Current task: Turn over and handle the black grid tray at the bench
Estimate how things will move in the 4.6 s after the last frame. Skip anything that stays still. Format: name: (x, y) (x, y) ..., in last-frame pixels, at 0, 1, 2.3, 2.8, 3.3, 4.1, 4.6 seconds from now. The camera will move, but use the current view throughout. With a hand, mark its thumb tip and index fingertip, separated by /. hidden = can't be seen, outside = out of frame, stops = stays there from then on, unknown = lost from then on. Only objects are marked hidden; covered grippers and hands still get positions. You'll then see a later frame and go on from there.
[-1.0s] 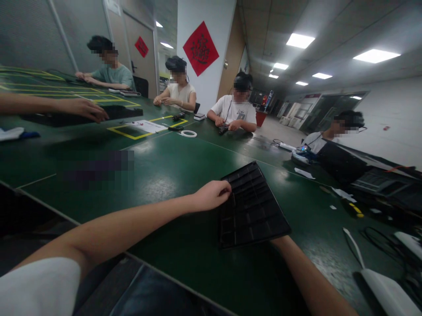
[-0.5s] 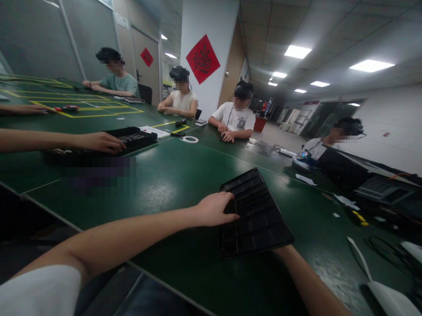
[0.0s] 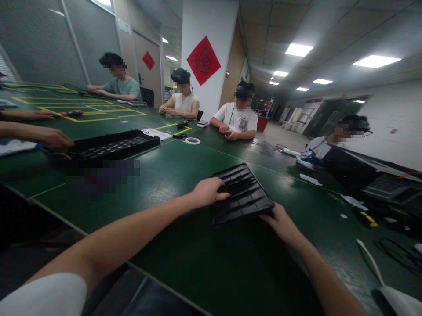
black grid tray: (240, 194) (232, 187) hidden (260, 203) stops
left hand: (228, 195)/(222, 189) (223, 188)/(219, 182) (225, 179)/(227, 180) (243, 197)/(245, 198) (244, 200)/(243, 200) (242, 199)/(245, 200) (246, 196)/(243, 194)

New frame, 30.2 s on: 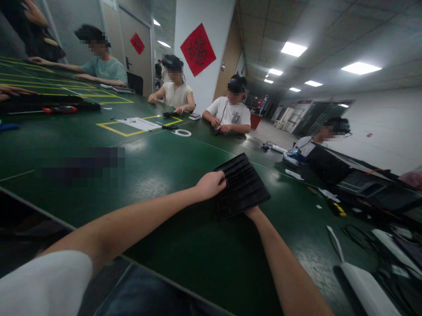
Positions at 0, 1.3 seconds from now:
black grid tray: (240, 186) (223, 178)
left hand: (226, 182)/(224, 184) (217, 179)/(210, 176)

